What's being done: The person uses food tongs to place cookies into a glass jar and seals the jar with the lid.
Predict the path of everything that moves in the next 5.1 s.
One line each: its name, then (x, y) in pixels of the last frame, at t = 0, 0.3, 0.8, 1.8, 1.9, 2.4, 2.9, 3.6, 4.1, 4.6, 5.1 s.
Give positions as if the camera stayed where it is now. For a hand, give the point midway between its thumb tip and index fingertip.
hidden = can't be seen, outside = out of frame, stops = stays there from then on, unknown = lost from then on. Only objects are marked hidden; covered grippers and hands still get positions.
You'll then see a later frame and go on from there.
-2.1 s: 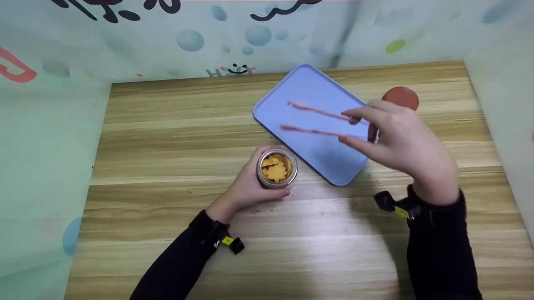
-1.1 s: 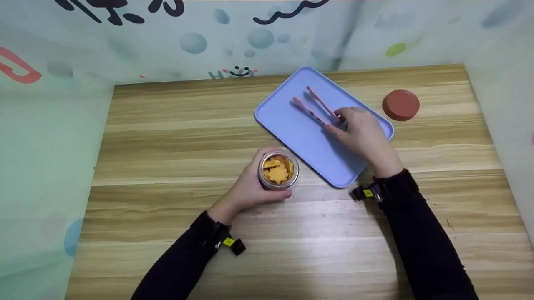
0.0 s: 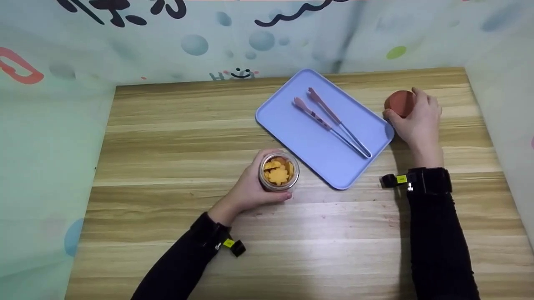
round reddish-brown jar lid: (401, 104) (398, 92) (338, 132) (281, 171) (280, 170) (280, 172) (280, 179) stops
right hand: (399, 92) (394, 83) (328, 124) (273, 168) (272, 168) (273, 171) (272, 178) (272, 174) (274, 179) (276, 176) (273, 175)

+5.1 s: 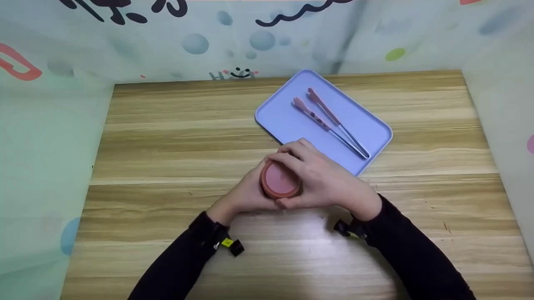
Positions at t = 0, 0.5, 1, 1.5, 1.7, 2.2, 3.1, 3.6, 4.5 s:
right hand: (273, 174) (276, 178) (274, 177) (275, 177) (287, 179) (277, 176) (280, 173) (278, 176) (276, 174)

